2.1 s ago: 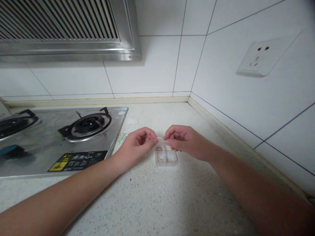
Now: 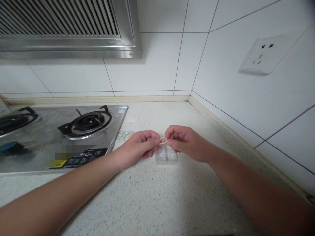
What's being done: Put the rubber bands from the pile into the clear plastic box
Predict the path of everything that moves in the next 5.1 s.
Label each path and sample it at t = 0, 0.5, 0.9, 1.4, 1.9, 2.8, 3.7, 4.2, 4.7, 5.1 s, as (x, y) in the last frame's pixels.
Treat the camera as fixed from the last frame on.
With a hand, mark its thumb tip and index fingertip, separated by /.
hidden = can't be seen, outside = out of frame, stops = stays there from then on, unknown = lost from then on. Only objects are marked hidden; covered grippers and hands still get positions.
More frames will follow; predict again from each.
pale peach rubber band: (163, 140) (162, 143) (162, 154) (161, 155) (160, 158) (160, 158) (160, 158) hidden hidden hidden
pale blue-green rubber band: hidden hidden hidden hidden hidden hidden (150, 132) (164, 138) stops
left hand: (162, 140)/(160, 145) (159, 138)/(154, 140) (158, 137)/(154, 139) (159, 137)/(154, 139) (158, 139)/(154, 141) (128, 130)/(130, 129) (147, 132)/(148, 133) (162, 139)/(161, 145) (162, 140)/(161, 144) (163, 142)/(161, 144)
right hand: (166, 142)/(168, 144) (166, 146)/(168, 146) (166, 154)/(167, 155) (165, 153)/(166, 153) (176, 137)/(174, 136) (178, 135)/(176, 135) (176, 136)/(174, 136) (167, 140)/(166, 141) stops

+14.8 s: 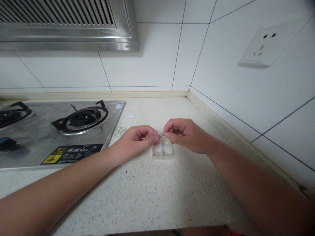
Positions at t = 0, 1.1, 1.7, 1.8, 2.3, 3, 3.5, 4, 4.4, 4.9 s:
pale blue-green rubber band: (161, 135) (161, 138) (161, 139) (161, 140) (160, 140) (165, 133) (167, 150) stops
left hand: (160, 139)/(159, 141) (159, 137)/(158, 144) (158, 136)/(156, 142) (159, 136)/(157, 142) (159, 135)/(156, 143) (160, 139)/(158, 143) (158, 139)/(157, 143) (156, 138)/(155, 142) (143, 129)/(142, 127) (126, 126)/(127, 126)
right hand: (164, 136)/(166, 137) (165, 137)/(164, 136) (164, 141)/(160, 132) (164, 140)/(161, 133) (164, 143)/(160, 133) (165, 134)/(163, 134) (170, 149)/(168, 149) (169, 137)/(168, 139) (173, 133)/(171, 134) (173, 133)/(172, 135)

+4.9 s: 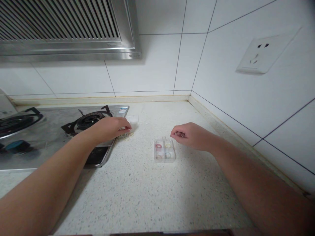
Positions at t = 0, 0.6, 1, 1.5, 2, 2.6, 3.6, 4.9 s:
yellow rubber band: hidden hidden hidden (141, 135) (161, 141) stops
left hand: (129, 130)/(130, 130) (131, 132)/(131, 134) (132, 133)/(131, 134) (139, 137)/(140, 136) (158, 143)/(157, 144) (160, 142)/(159, 144) (160, 143)/(157, 142) (161, 143)/(158, 145)
right hand: (175, 137)/(174, 138) (174, 138)/(174, 140) (174, 139)/(173, 140) (174, 139)/(173, 140) (164, 146)/(163, 145) (163, 144)/(165, 143) (164, 141)/(165, 141) (165, 141)/(166, 142)

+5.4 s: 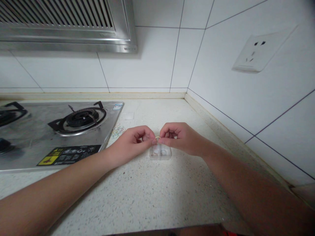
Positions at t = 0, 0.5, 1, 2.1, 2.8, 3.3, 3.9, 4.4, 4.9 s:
yellow rubber band: (157, 138) (162, 137) (165, 133) (163, 131) (166, 131) (159, 136) (157, 139) (158, 141) (158, 142)
left hand: (157, 141)/(153, 143) (158, 143)/(154, 144) (158, 144)/(154, 146) (158, 146)/(154, 148) (158, 145)/(154, 148) (157, 141)/(155, 147) (155, 134)/(153, 148) (158, 139)/(155, 147) (157, 139)/(155, 144)
right hand: (160, 143)/(162, 141) (162, 138)/(162, 138) (162, 134)/(161, 135) (164, 132)/(161, 134) (166, 131)/(161, 133) (162, 136)/(161, 138) (161, 142)/(159, 142) (161, 142)/(159, 139) (162, 141)/(163, 143)

